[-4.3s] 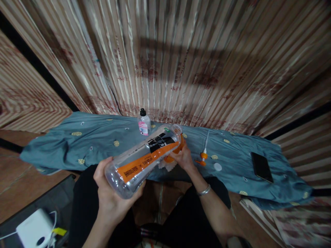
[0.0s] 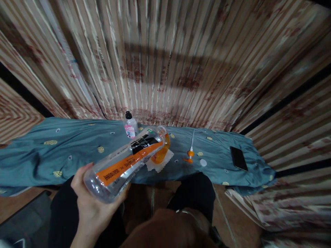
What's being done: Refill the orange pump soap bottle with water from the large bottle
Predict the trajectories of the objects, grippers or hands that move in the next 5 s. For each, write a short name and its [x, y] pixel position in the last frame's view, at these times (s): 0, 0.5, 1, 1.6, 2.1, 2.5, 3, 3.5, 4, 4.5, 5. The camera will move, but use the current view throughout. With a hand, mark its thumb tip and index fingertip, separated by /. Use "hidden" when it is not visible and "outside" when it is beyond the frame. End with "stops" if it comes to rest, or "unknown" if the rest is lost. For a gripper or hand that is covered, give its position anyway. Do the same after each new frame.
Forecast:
left hand: [127, 184]/[87, 166] [120, 182]/[86, 164] [128, 183]/[88, 166] [122, 184]/[87, 167] [123, 186]/[87, 167] [122, 186]/[86, 169] [126, 183]/[88, 167] [125, 182]/[89, 166] [123, 186]/[86, 170] stops

